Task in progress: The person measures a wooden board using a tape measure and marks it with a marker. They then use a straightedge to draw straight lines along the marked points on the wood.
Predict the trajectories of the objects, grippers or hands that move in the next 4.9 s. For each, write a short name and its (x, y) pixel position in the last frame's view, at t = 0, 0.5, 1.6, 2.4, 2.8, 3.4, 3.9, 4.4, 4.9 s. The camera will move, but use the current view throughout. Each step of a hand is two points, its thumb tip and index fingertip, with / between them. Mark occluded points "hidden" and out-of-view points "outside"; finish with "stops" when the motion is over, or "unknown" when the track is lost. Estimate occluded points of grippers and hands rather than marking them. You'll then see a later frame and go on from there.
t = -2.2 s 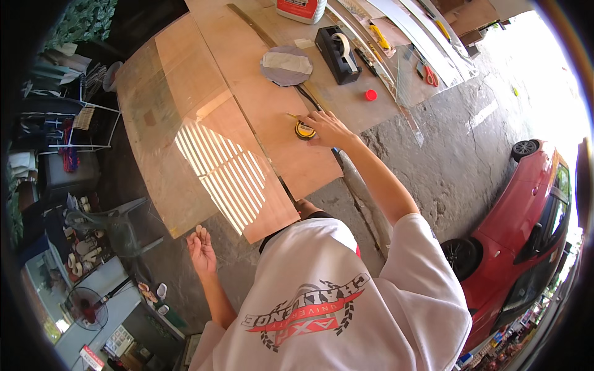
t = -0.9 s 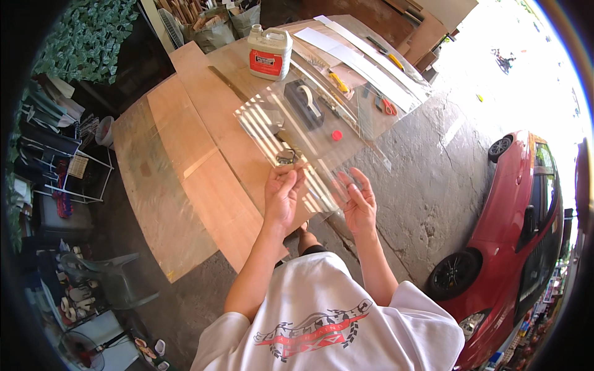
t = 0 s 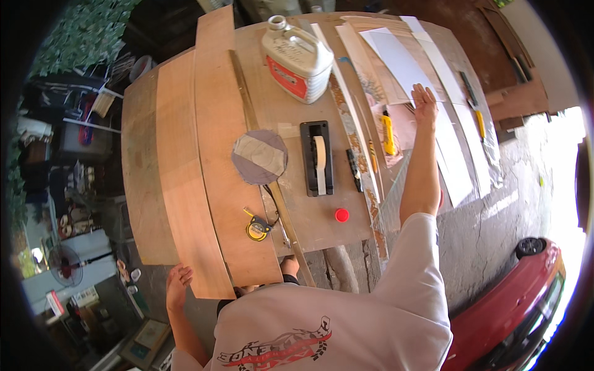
clear glass sheet: hidden hidden (150, 203) (150, 172) (168, 167) (171, 167) (169, 175) (151, 181) (159, 209)
yellow and black tape measure: (258, 228) (258, 228) (258, 228) (258, 228) (258, 228) (258, 228) (258, 228) (266, 228) (277, 266)
left hand: (176, 270)/(182, 265) (203, 326)/(213, 321) (183, 305)/(186, 306) (138, 185)/(134, 184) (151, 173)/(142, 172) (148, 174)/(144, 174) (142, 181)/(141, 180) (128, 181)/(129, 179) (134, 227)/(135, 224)
right hand: (425, 92)/(426, 86) (428, 89)/(426, 100) (225, 254)/(229, 247) (180, 189)/(183, 170) (179, 185)/(182, 164) (178, 180)/(186, 159) (222, 186)/(228, 173) (276, 237)/(274, 209) (291, 271)/(299, 251)

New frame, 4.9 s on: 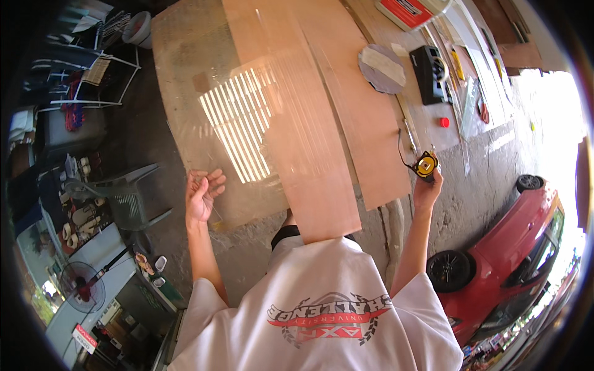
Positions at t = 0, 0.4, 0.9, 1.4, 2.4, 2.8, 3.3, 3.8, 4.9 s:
clear glass sheet: (260, 134) (298, 169) (332, 161) stops
yellow and black tape measure: (426, 166) (440, 194) (471, 235) (386, 242) (377, 246) (378, 247) (384, 244) (359, 220) (328, 179)
left hand: (204, 179)/(204, 174) (258, 202)/(259, 198) (252, 188)/(241, 187) (372, 240)/(368, 231) (339, 101)/(328, 96) (339, 100)/(327, 95) (339, 105)/(322, 93) (293, 118)/(294, 125) (227, 160)/(222, 158)
right hand: (438, 168)/(433, 152) (453, 192)/(444, 174) (466, 234)/(483, 229) (375, 249)/(387, 225) (373, 234)/(370, 241) (372, 235)/(369, 241) (380, 237)/(379, 242) (351, 220)/(350, 201) (318, 159)/(315, 157)

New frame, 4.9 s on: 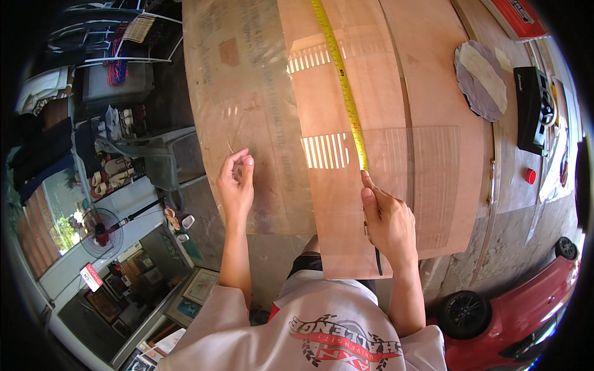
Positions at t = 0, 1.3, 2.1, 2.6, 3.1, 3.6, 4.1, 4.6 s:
clear glass sheet: (382, 190) (382, 190) (368, 179) (367, 179) (368, 188) (373, 180) (368, 160) (369, 156)
yellow and black tape measure: (373, 223) hidden (484, 99) (484, 99) (484, 99) (484, 99) (484, 99) (474, 87)
left hand: (251, 157)/(247, 152) (285, 211)/(274, 199) (292, 191)/(284, 188) (288, 199)/(288, 197) (273, 218)/(279, 205) (272, 189)/(281, 183) (280, 184)/(278, 176) (231, 241)/(223, 231)
right hand: (367, 190)/(367, 181) (459, 68)/(483, 46) (429, 202)/(451, 187) (432, 195)/(450, 178) (457, 227)/(465, 216) (458, 260)/(464, 251) (489, 153)/(507, 139) (464, 83)/(480, 60)

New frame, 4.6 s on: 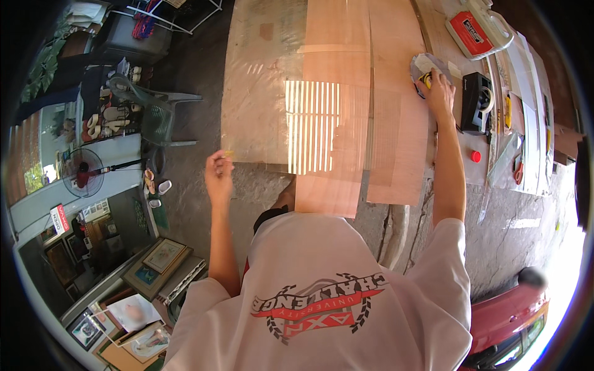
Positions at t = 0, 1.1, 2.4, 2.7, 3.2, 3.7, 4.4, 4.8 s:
yellow and black tape measure: (426, 83) (368, 247) (347, 249) (348, 248) (369, 243) (422, 234) (461, 158) (464, 156)
long wooden straightedge: (441, 129) (441, 129) (441, 129) (441, 129) (441, 129) (441, 129) (441, 129) (428, 127)
left hand: (230, 157)/(224, 150) (322, 117)/(323, 117) (332, 170)/(342, 139) (331, 170)/(342, 139) (337, 163)/(338, 132) (271, 144)/(269, 133) (412, 95)/(396, 77) (405, 73)/(394, 63)
right hand: (419, 81)/(435, 68) (364, 240)/(363, 238) (349, 233)/(344, 241) (350, 233)/(345, 240) (376, 229)/(376, 226) (418, 224)/(424, 224) (448, 153)/(461, 146) (422, 202)/(433, 197)

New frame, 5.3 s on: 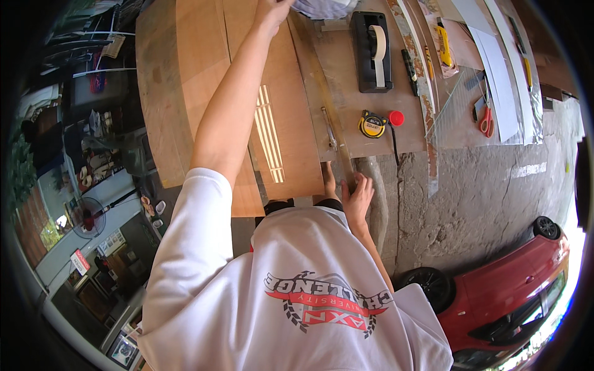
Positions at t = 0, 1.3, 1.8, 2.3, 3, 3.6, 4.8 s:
clear glass sheet: (265, 134) (256, 131) (258, 130) (254, 131) (270, 138) (285, 146) (270, 125)
metal glass cutter: (329, 129) (301, 136) (311, 134) (326, 139) (375, 170) (380, 186) (386, 123)
left hand: outside (192, 145)/(188, 145) (197, 149)/(194, 148) (192, 153)/(194, 146) (191, 156)/(195, 147) (209, 140)/(213, 136) (225, 165)/(225, 164)
right hand: (346, 179)/(356, 174) (291, 138)/(299, 132) (299, 135)/(310, 132) (315, 136)/(319, 133) (366, 167)/(365, 163) (377, 183)/(378, 176) (370, 141)/(382, 124)

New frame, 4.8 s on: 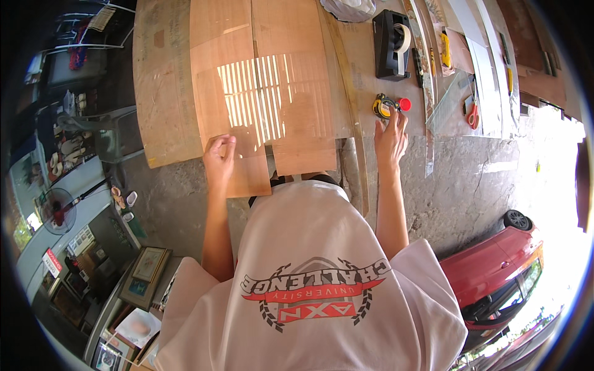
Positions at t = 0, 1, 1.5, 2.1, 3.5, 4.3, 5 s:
yellow and black tape measure: (382, 107) (370, 108) (330, 141) (315, 153) (262, 156) (275, 153) (240, 172)
metal glass cutter: (394, 109) (378, 108) hidden hidden (377, 81) (359, 101) (359, 101)
black marker: (418, 68) (418, 68) (418, 68) (418, 68) (418, 68) (412, 60) (361, 159)
left hand: (233, 137)/(230, 138) (291, 140)/(291, 135) (316, 134)/(318, 127) (315, 151)/(315, 137) (241, 162)/(266, 141) (243, 152)/(279, 142) (221, 175)/(236, 158)
right hand: (379, 123)/(391, 108) (362, 116)/(379, 99) (323, 155)/(332, 125) (315, 169)/(319, 134) (374, 96)/(378, 82) (413, 69)/(416, 65) (356, 156)/(364, 155)

